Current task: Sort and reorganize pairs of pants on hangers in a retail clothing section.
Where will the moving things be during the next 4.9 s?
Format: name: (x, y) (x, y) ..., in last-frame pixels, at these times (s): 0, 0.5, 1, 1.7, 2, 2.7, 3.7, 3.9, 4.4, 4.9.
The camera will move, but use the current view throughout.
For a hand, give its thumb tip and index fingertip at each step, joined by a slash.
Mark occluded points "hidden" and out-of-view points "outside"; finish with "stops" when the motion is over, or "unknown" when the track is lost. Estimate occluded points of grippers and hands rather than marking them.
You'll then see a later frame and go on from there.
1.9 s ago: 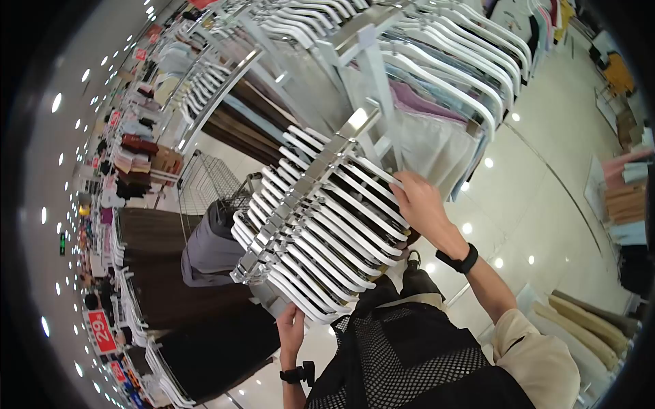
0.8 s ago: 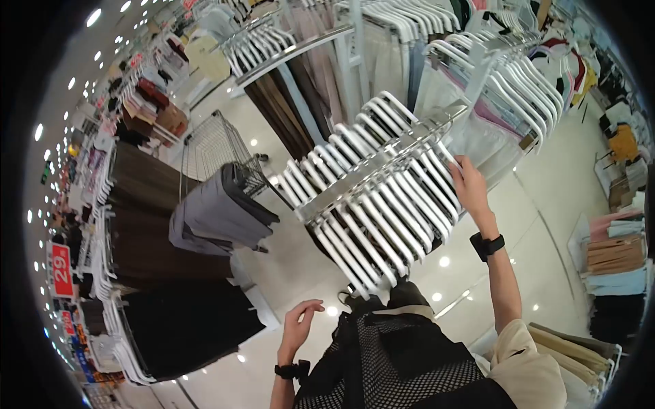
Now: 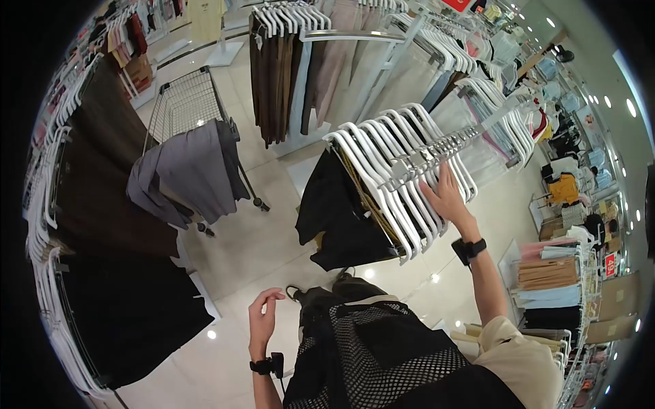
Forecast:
row of shorts on white hangers: (384, 189) (384, 187) (399, 189) (383, 204) (389, 203) (394, 202) (389, 213) (388, 212) (394, 203) (393, 204)
left hand: (273, 297)/(279, 291) (271, 259)/(275, 249) (360, 132)/(370, 109) (379, 133)/(378, 106) (393, 133)/(395, 117) (387, 122)/(397, 116) (373, 138)/(386, 135) (370, 141)/(381, 139) (395, 108)/(406, 95) (403, 122)/(400, 114)
right hand: (423, 185)/(444, 159) (427, 204)/(441, 184) (393, 228)/(429, 198) (439, 219)/(454, 208) (432, 212)/(455, 210) (468, 207)/(462, 216) (466, 205)/(455, 224) (462, 201)/(451, 219) (455, 194)/(458, 208) (459, 198)/(453, 215)

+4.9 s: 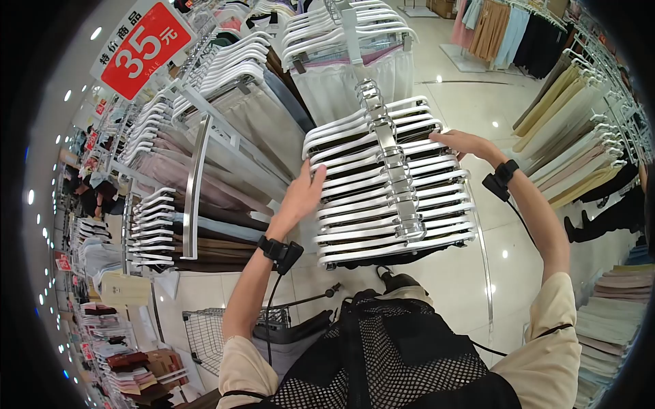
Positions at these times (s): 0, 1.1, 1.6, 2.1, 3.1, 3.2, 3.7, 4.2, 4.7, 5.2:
wire shopping cart: (215, 337) (215, 337) (215, 337) (215, 337) (215, 337) (215, 337) (215, 337) (215, 337) (218, 380) (199, 384)
gray shorts on hanger: (287, 350) (287, 350) (287, 350) (287, 350) (287, 350) (287, 350) (287, 350) (287, 350) (262, 389) (240, 387)
left hand: (324, 169)/(307, 160) (321, 167)/(306, 153) (319, 157)/(294, 148) (333, 156)/(312, 142) (303, 258)/(296, 238) (314, 282)/(307, 265) (280, 384)/(266, 379) (298, 404)/(274, 405) (297, 403)/(271, 404) (281, 399)/(257, 397)
right hand: (431, 135)/(438, 142) (431, 126)/(443, 119) (425, 118)/(435, 118) (426, 113)/(436, 113) (460, 231)/(459, 192) (456, 230)/(463, 196) (440, 310)/(439, 303) (278, 340)/(275, 324) (264, 325)/(258, 315) (248, 325)/(249, 318)

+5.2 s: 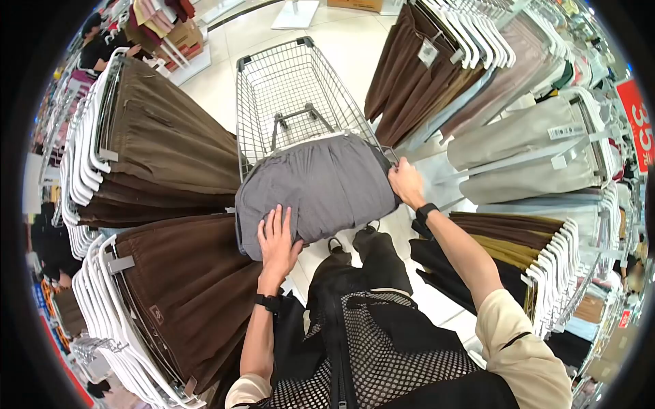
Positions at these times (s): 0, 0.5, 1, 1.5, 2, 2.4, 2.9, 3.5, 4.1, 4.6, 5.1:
wire shopping cart: (295, 112) (295, 106) (293, 109) (295, 106) (290, 102) stops
gray shorts on hanger: (315, 189) (311, 184) (311, 184) (311, 185) (309, 181) (316, 194) (318, 190) (343, 191) (464, 191) (491, 162) (504, 160)
right hand: (395, 169)/(401, 168) (388, 161)/(395, 160) (389, 164)/(396, 163) (390, 165)/(398, 161) (366, 133)/(369, 117) (319, 131)/(328, 127) (309, 118)/(318, 115) (444, 165)/(456, 156) (560, 208)/(561, 214) (568, 169)/(569, 174) (506, 157)/(505, 153)

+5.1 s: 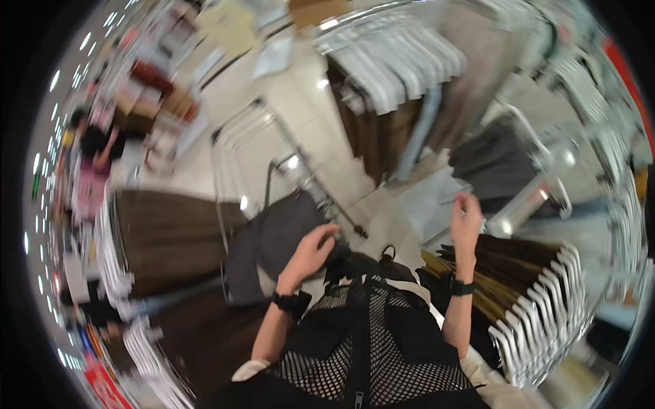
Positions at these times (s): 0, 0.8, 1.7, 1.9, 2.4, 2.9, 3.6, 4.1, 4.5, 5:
charcoal shorts on hanger: (276, 243) (286, 243) (261, 240) (275, 241) (418, 241) (484, 196) (481, 170) stops
khaki shorts on hanger: hidden hidden hidden (268, 238) (268, 238) (268, 238) (268, 238) (268, 238) (290, 249) (294, 249)
left hand: (332, 241)/(337, 229) (242, 271)/(242, 266) (236, 267)/(238, 260) (226, 248)/(224, 234) (320, 256)/(331, 243) (341, 271)/(351, 266) (285, 258)/(289, 248) (236, 281)/(226, 274) (230, 279)/(226, 271) (230, 279)/(227, 270)
right hand: (457, 202)/(458, 196) (277, 196)/(285, 189) (249, 202)/(250, 194) (297, 222)/(305, 213) (486, 267)/(497, 272) (547, 199)/(553, 202) (403, 253)/(405, 233) (266, 211)/(268, 203) (279, 199)/(287, 192) (278, 195)/(288, 189)

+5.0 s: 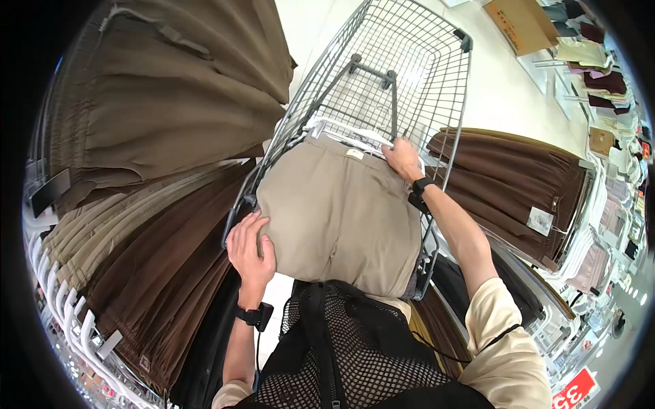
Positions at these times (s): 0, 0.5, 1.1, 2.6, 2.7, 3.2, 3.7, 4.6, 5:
khaki shorts on hanger: (340, 215) (354, 219) (434, 309) (492, 302) stops
dark gray shorts on hanger: hidden hidden (366, 226) (366, 226) (366, 226) (366, 226) (366, 226) (348, 218) (349, 214)
left hand: (264, 238)/(266, 220) (313, 221)/(285, 171) (485, 338)/(499, 327) (506, 349)/(517, 347) (501, 343)/(512, 337) (421, 286)/(432, 275) (296, 247)/(303, 238) (277, 232)/(288, 230) (277, 234)/(288, 232)
right hand: (382, 146)/(395, 151) (459, 235)/(470, 236) (472, 374)/(477, 380) (510, 361)/(512, 365) (506, 364)/(510, 369) (455, 319)/(458, 310) (400, 171)/(409, 160) (364, 149)/(374, 151) (374, 138)/(393, 133)

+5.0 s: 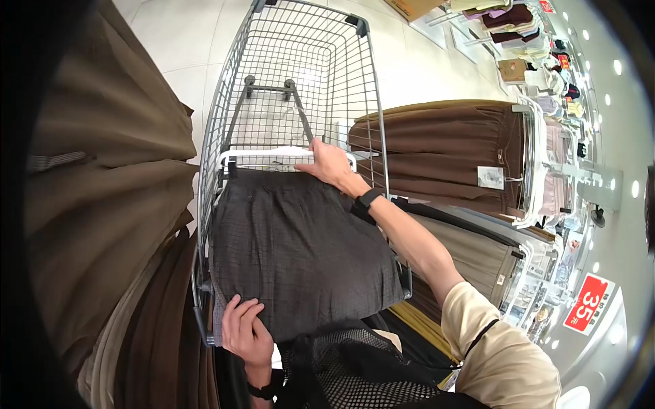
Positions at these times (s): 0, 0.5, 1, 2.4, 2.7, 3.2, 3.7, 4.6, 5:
dark gray shorts on hanger: (302, 251) (334, 286) (421, 330) (463, 265) (453, 261) stops
dark gray shorts on hanger: hidden (273, 231) (273, 231) (273, 231) (273, 231) (273, 231) (311, 256) (322, 259) (372, 306)
left hand: (248, 314)/(257, 307) (264, 316)/(246, 302) (445, 343)/(440, 325) (448, 313)/(450, 306) (410, 300)/(414, 291) (274, 314)/(275, 301) (256, 308)/(264, 299) (260, 307)/(268, 299) (338, 299)/(310, 257)
right hand: (297, 166)/(314, 152) (456, 308)/(475, 303) (487, 361)/(493, 357) (512, 318)/(517, 320) (441, 316)/(442, 307) (399, 240)/(401, 230) (297, 185)/(307, 176) (348, 192)/(356, 191) (466, 311)/(469, 304)

